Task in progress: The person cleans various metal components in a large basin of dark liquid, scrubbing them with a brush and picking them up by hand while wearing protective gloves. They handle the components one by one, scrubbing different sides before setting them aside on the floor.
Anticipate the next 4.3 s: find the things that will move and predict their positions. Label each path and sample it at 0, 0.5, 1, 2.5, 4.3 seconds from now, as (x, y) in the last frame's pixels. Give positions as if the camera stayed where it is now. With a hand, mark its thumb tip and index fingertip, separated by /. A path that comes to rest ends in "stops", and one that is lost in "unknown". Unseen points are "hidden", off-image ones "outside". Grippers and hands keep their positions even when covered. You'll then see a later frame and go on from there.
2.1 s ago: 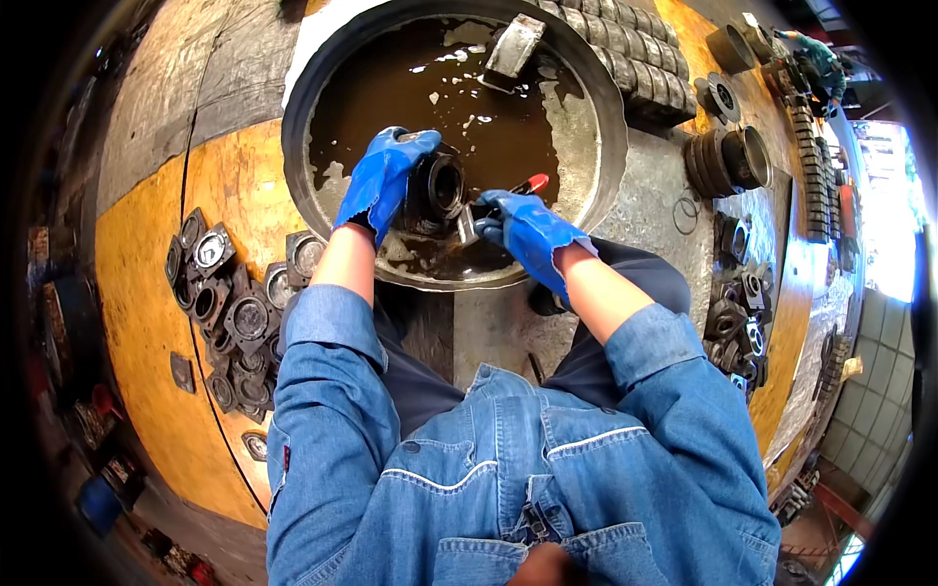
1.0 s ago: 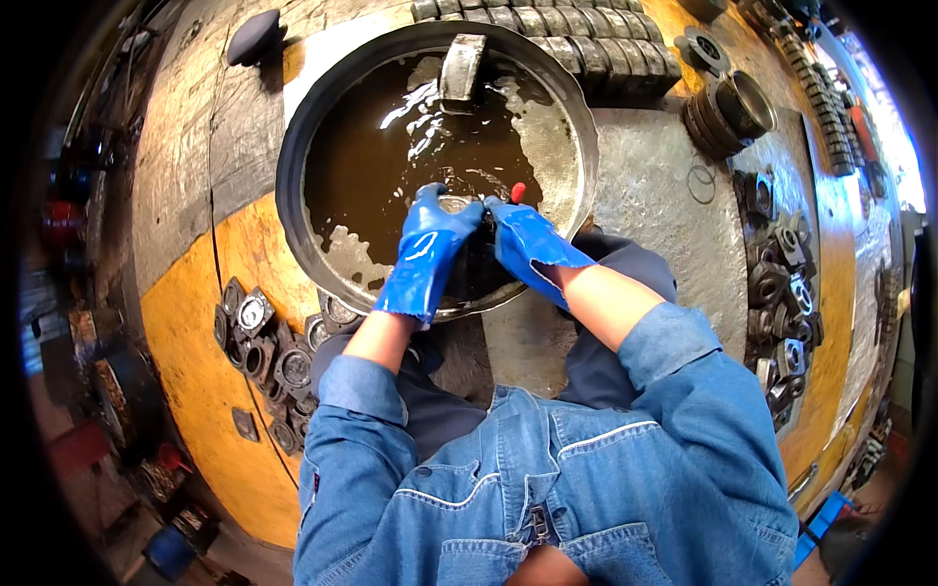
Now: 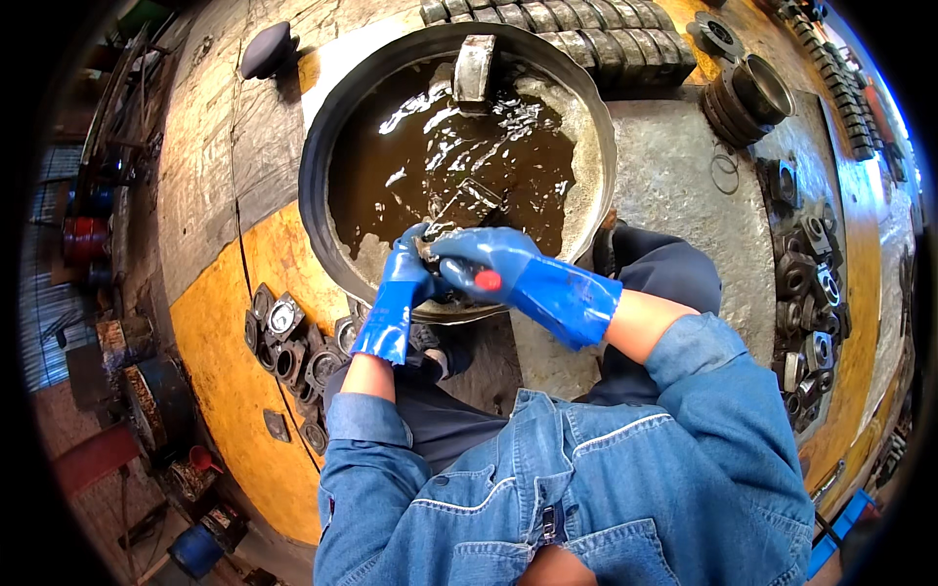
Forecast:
dark metal bearing housing: (460, 223) (460, 221) (470, 217) (431, 232) (431, 234)
brush with red-tipped black handle: (460, 267) (519, 184) (511, 199) (492, 180) (473, 181)
left hand: (449, 271)/(423, 227) (461, 253)/(433, 206) (474, 239)/(445, 202) (438, 270)/(408, 241) (438, 272)/(409, 242)
right hand: (449, 260)/(436, 247) (500, 180)/(502, 190) (482, 196)/(481, 196) (478, 183)/(486, 188) (469, 188)/(472, 188)

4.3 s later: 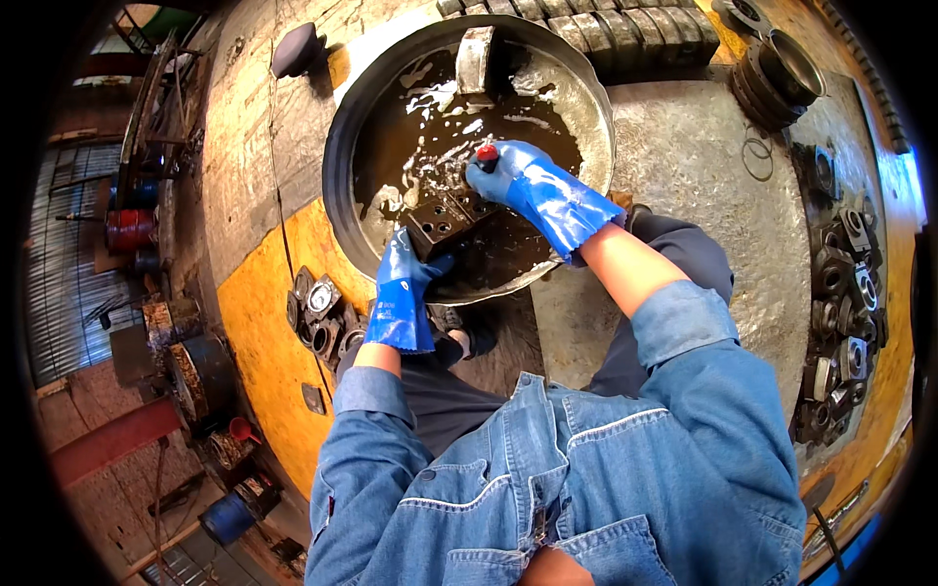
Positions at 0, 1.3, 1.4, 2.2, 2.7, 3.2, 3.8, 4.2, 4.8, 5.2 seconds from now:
brush with red-tipped black handle: (478, 170) (477, 166) (460, 177) (459, 171) (446, 176) (506, 183) (454, 191) (467, 176) (458, 155) (465, 176)
right hand: (473, 177)/(478, 177) (463, 178)/(472, 179) (447, 193)/(458, 195) (449, 182)/(462, 182) (439, 189)/(453, 191) (513, 193)/(522, 188) (444, 195)/(456, 194) (466, 177)/(471, 175) (457, 151)/(466, 170) (452, 188)/(465, 195)

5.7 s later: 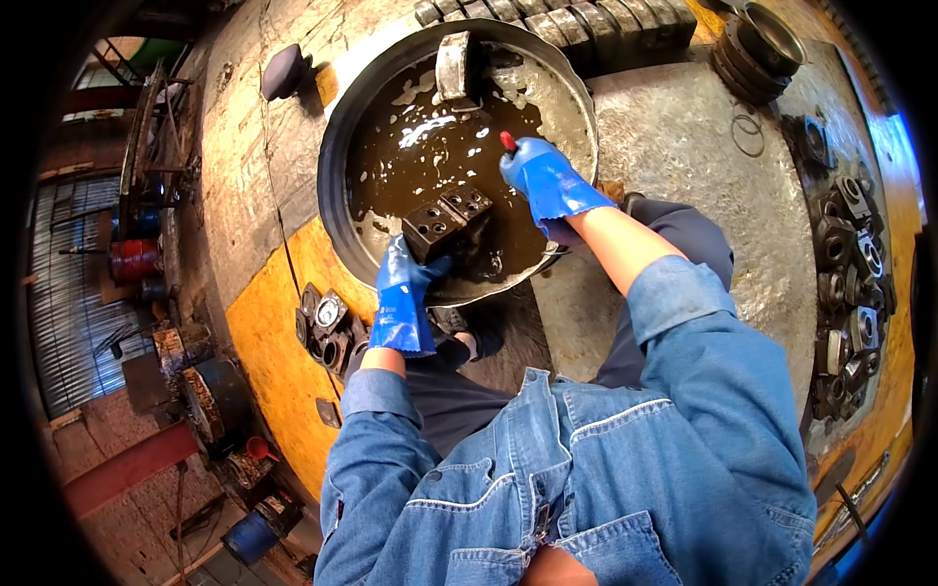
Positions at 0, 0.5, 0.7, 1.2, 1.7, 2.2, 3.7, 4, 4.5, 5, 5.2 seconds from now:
brush with red-tipped black handle: (511, 151) (445, 167) (453, 173) (507, 151) (489, 173) (509, 168) (465, 169) (459, 184) (468, 181) (477, 165) (484, 175)
right hand: (502, 163)/(511, 162) (433, 163)/(452, 175) (437, 179)/(453, 188) (494, 171)/(504, 176) (486, 176)/(498, 184) (498, 178)/(506, 179) (460, 175)/(465, 174) (450, 192)/(460, 193) (468, 187)/(478, 188) (470, 170)/(478, 168) (481, 183)/(491, 181)

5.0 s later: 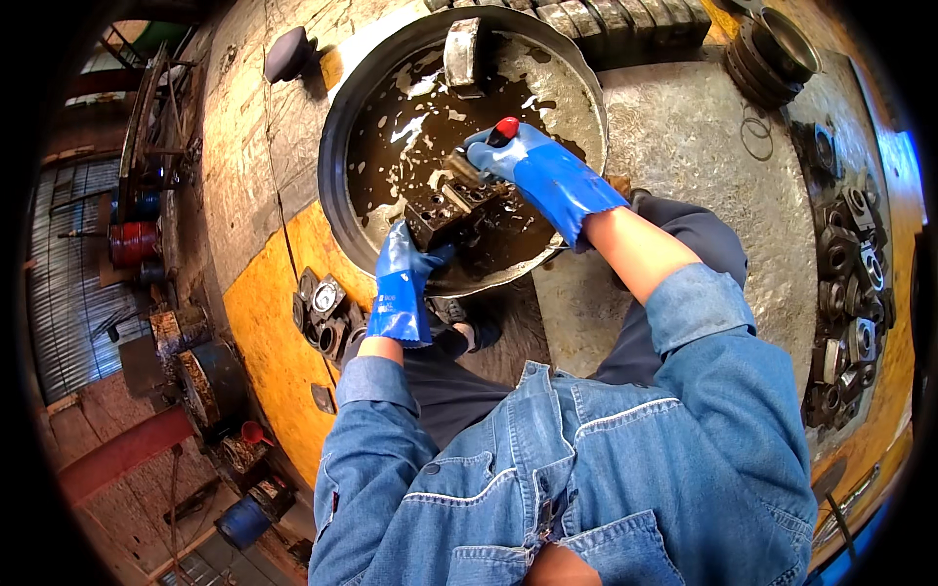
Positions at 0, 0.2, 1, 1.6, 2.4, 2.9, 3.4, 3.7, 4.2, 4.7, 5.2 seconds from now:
dark metal bearing housing: (447, 214) (442, 218) (466, 194) (458, 200) (482, 217) (491, 230) (504, 249) (505, 249) (496, 257) (480, 268) (487, 264)
brush with red-tipped black handle: (482, 154) (489, 164) (520, 114) (496, 130) stops
left hand: (454, 248)/(431, 218) (447, 250)/(421, 222) (474, 221)/(449, 200) (454, 210)/(453, 216) (443, 185)/(467, 179) (434, 178)/(459, 166) (454, 203)/(472, 169) (447, 195)/(477, 169) (443, 196)/(476, 181) (426, 208)/(457, 201) (448, 192)/(477, 194)
right hand: (475, 159)/(482, 157) (486, 173)/(495, 171) (506, 116)/(514, 102) (481, 247)/(495, 239) (464, 203)/(467, 198) (438, 221)/(482, 201) (451, 240)/(489, 224) (471, 240)/(488, 213) (456, 249)/(492, 228) (435, 261)/(479, 237) (432, 267)/(466, 245)

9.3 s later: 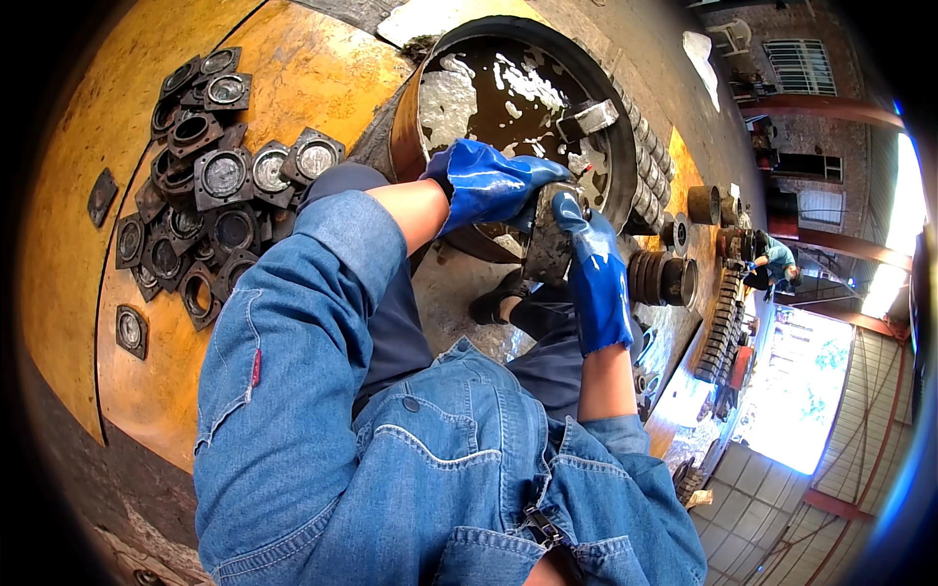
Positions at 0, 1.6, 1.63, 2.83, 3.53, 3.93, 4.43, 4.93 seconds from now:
dark metal bearing housing: (550, 236) (550, 234) (549, 234) (457, 135) (484, 114) (632, 173) (593, 432) (593, 432)
left hand: (559, 179)/(571, 189) (562, 171)/(571, 189) (562, 172)/(570, 189) (508, 147)/(514, 172) (487, 87)/(468, 108) (703, 252)/(679, 258) (676, 260)/(653, 264) (527, 150)/(503, 157)
right hand: (575, 212)/(574, 217) (573, 216)/(574, 220) (572, 215)/(573, 220) (546, 230)/(549, 224) (637, 246)/(614, 236) (692, 293)/(681, 279) (665, 377)/(661, 381) (588, 218)/(591, 216)

